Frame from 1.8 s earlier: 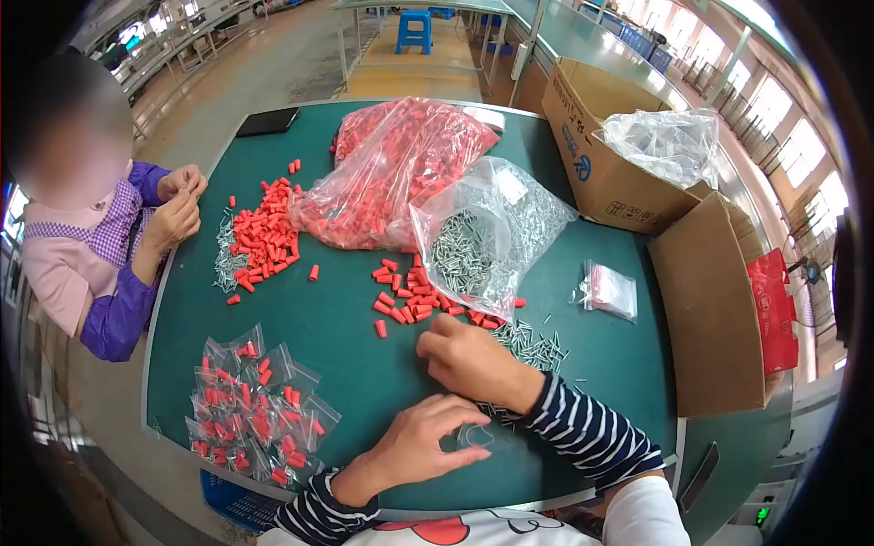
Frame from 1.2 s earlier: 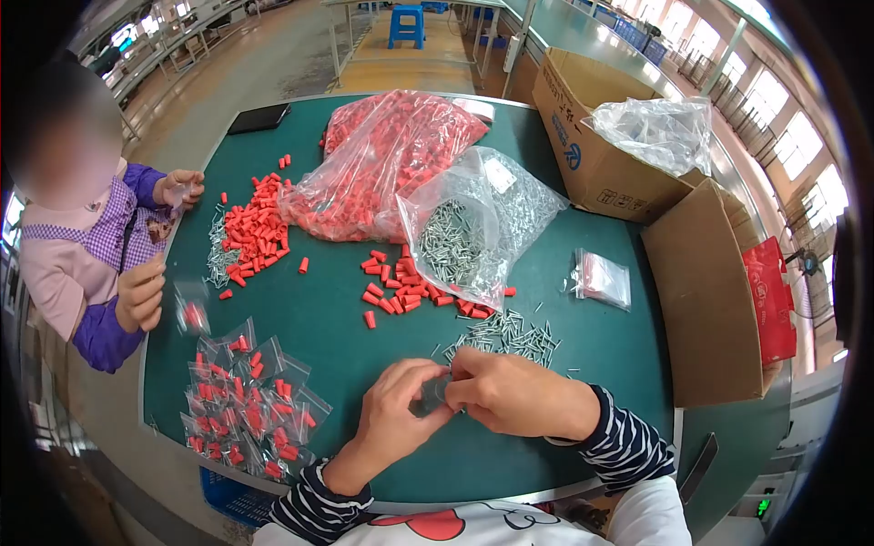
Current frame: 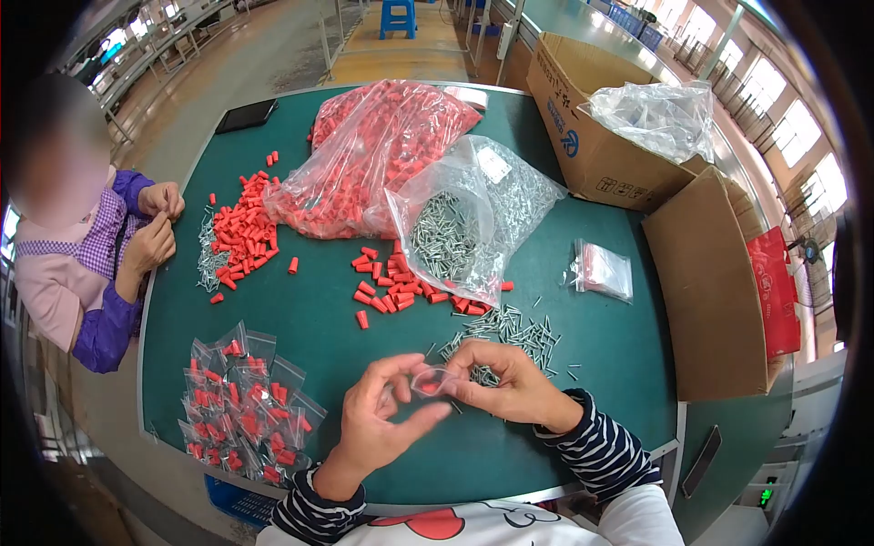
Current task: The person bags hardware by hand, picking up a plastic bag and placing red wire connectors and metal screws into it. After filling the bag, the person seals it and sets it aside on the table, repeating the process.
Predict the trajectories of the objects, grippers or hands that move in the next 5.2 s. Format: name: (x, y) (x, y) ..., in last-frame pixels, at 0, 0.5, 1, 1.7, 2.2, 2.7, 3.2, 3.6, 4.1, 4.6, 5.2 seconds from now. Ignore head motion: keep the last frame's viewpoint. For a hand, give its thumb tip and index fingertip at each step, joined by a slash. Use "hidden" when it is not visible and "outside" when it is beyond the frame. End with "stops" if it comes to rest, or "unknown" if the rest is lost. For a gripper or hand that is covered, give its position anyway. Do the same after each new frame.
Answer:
small clear zip bag: (432, 382) (439, 383) (446, 382) (325, 369) (305, 417) stops
small clear zip bag: hidden hidden hidden (409, 418) (431, 412) (455, 405) (447, 391) (447, 401) (450, 403) (475, 427) (459, 419)
pair of red wire connectors: (429, 388) (444, 391) (446, 389) (308, 372) hidden hidden hidden hidden hidden hidden hidden
left hand: (436, 404)/(422, 369) (421, 386)/(420, 380) (429, 389)/(424, 376) (391, 365)/(410, 344) (426, 384)/(435, 353) (437, 388)/(439, 377) (442, 401)/(434, 399) (437, 397)/(438, 396) (434, 401)/(431, 403) (471, 458)/(476, 398) (469, 442)/(470, 404)
right hand: (449, 390)/(449, 383) (458, 381)/(455, 377) (460, 383)/(458, 382) (370, 404)/(361, 381) (432, 397)/(423, 385) (461, 387)/(457, 356) (457, 404)/(458, 394) (459, 406)/(458, 398) (470, 422)/(455, 404) (488, 449)/(471, 437) (537, 390)/(537, 374)

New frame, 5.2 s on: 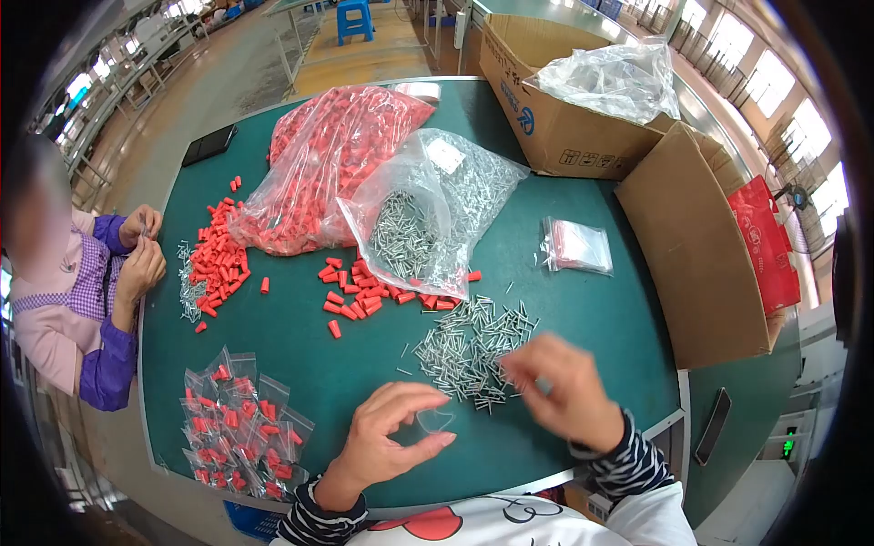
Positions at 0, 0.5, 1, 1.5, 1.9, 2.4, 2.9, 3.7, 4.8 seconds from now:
small clear zip bag: (436, 418) (445, 422) (447, 422) (445, 420) (429, 402) (420, 401) (438, 412) (444, 419) (419, 396)
pinch of metal screws: hidden hidden hidden (505, 314) (488, 337) (422, 396) hidden hidden hidden
pair of red wire connectors: hidden hidden hidden hidden hidden hidden (366, 298) (354, 309) (417, 397)
left hand: (450, 440)/(444, 401) (458, 441)/(454, 401) (459, 441)/(455, 401) (459, 439)/(453, 399) (446, 422)/(433, 376) (440, 415)/(421, 369) (452, 431)/(444, 389) (457, 439)/(452, 397) (432, 413)/(426, 371)
right hand: (512, 380)/(508, 364) (528, 317)/(529, 312) (523, 319)/(525, 311) (513, 319)/(518, 307) (483, 348)/(482, 348) (432, 405)/(423, 391) (385, 323)/(364, 309) (369, 321)/(358, 306) (457, 388)/(435, 360)

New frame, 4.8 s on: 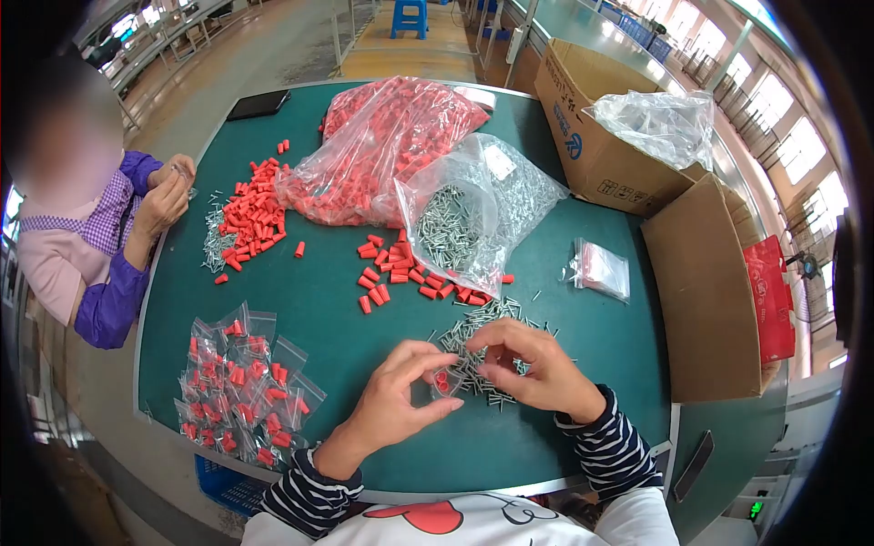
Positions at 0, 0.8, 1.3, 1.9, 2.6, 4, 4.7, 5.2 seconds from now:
small clear zip bag: hidden hidden hidden hidden (449, 374) (437, 384) (450, 387) (475, 421)
left hand: (452, 399)/(456, 356) (437, 376)/(438, 370) (436, 371)/(434, 361) (391, 373)/(404, 328) (439, 371)/(440, 355) (426, 370)/(429, 367) (439, 383)/(433, 385) (473, 446)/(484, 395)
right hand: (483, 377)/(470, 347) (463, 369)/(464, 367) (455, 369)/(457, 368) (408, 398)/(402, 370) (456, 376)/(456, 345) (456, 400)/(449, 383) (463, 416)/(452, 391) (488, 433)/(481, 420)

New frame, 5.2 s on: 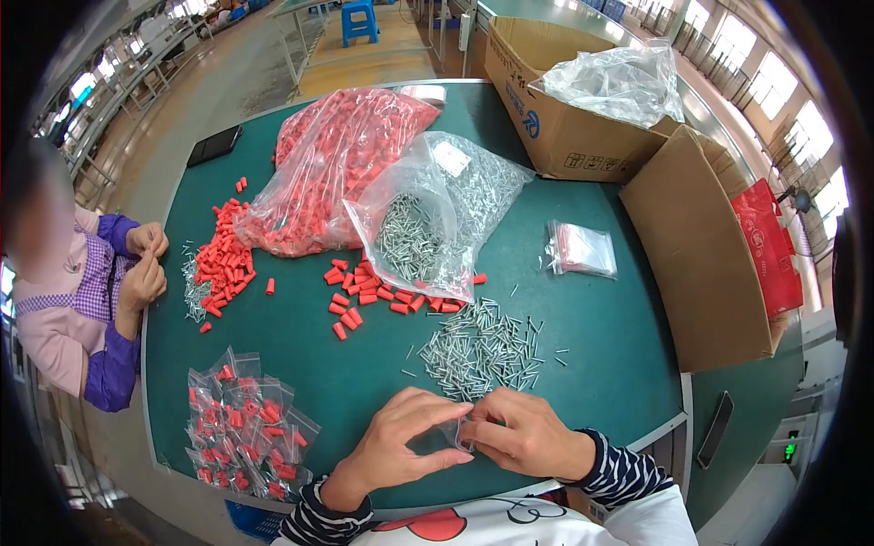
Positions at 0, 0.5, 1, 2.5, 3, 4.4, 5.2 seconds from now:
small clear zip bag: (462, 434) (429, 406) (423, 399) (415, 391) (409, 386) (401, 383) (412, 390)
pair of red wire connectors: hidden hidden hidden hidden (393, 303) (404, 367) (403, 389)
left hand: (465, 459)/(466, 408) (442, 422)/(430, 385) (441, 419)/(427, 368) (431, 415)/(392, 348) (425, 406)/(383, 343) (422, 404)/(379, 339) (412, 399)/(396, 369)
right hand: (477, 444)/(465, 434) (482, 354)/(479, 340) (470, 331)/(469, 322) (463, 353)/(460, 345) (411, 329)/(398, 311) (413, 376)/(400, 358) (423, 395)/(421, 384)

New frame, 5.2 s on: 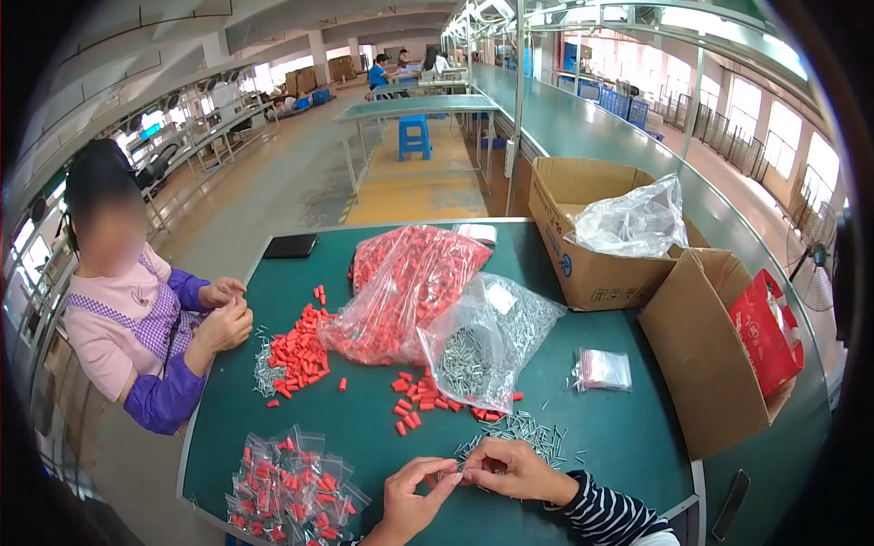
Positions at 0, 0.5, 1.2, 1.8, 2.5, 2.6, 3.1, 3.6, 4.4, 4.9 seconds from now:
small clear zip bag: (460, 472) (456, 478) (468, 479) outside outside hidden hidden hidden hidden hidden
pile of filled zip bags: (291, 489) (291, 489) (291, 489) (291, 489) (291, 489) (291, 489) (298, 507) hidden hidden hidden
pair of red wire connectors: (455, 469) (453, 479) (468, 484) hidden hidden hidden hidden hidden hidden hidden
left hand: (458, 479)/(450, 456) (456, 478)/(451, 470) (454, 481)/(447, 477) outside outside outside (280, 476)/(286, 462) outside outside/(225, 542) (455, 433)/(458, 424)
right hand: (469, 475)/(467, 468) (471, 476)/(471, 472) (479, 476)/(483, 473) outside outside/(335, 519) outside/(323, 499) (316, 538)/(278, 475) outside (468, 424)/(459, 407) (497, 247)/(494, 223)

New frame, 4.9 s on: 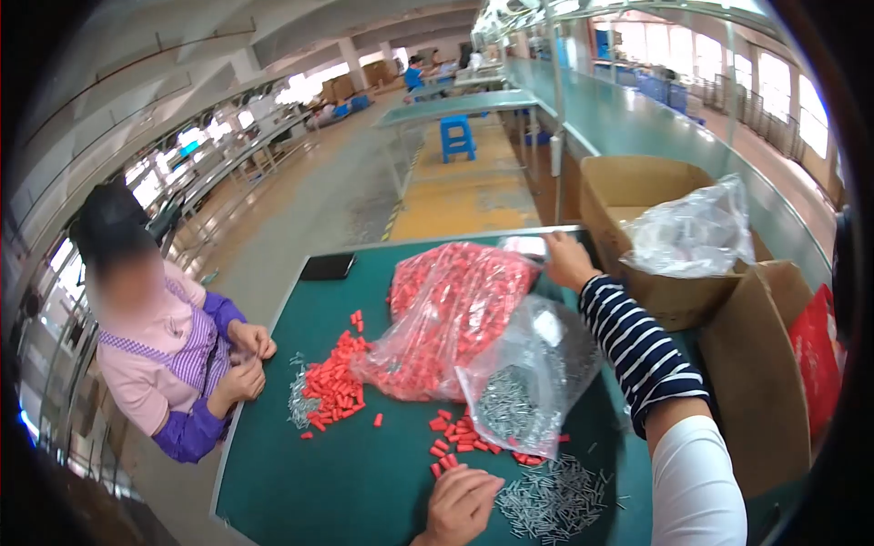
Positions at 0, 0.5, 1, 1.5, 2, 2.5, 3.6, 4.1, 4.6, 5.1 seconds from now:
large bag of red wire connectors: (444, 317) (444, 317) (444, 317) (444, 317) (444, 306) (457, 285) (467, 272) (469, 261) (480, 255) (485, 251)
pack of empty zip bags: (526, 247) (526, 250) (534, 341) (443, 523) (447, 527) (453, 526) stops
pack of empty zip bags: hidden hidden hidden hidden hidden hidden (379, 313) (357, 318) stops
left hand: (490, 486)/(493, 478) (476, 482)/(480, 467) (481, 486)/(455, 456) (450, 512)/(454, 490) (447, 517)/(440, 496) (443, 512)/(439, 496) (425, 323)/(421, 313) (404, 320)/(408, 314) (488, 315)/(478, 298) (424, 333)/(407, 331)
right hand: (547, 264)/(542, 237) (540, 261)/(545, 254) (560, 337)/(556, 337) (442, 434)/(417, 385) (424, 337)/(421, 332) (425, 263)/(427, 255) (431, 232)/(431, 239) (438, 213)/(444, 219) (435, 186)/(441, 188) (468, 174)/(471, 181)

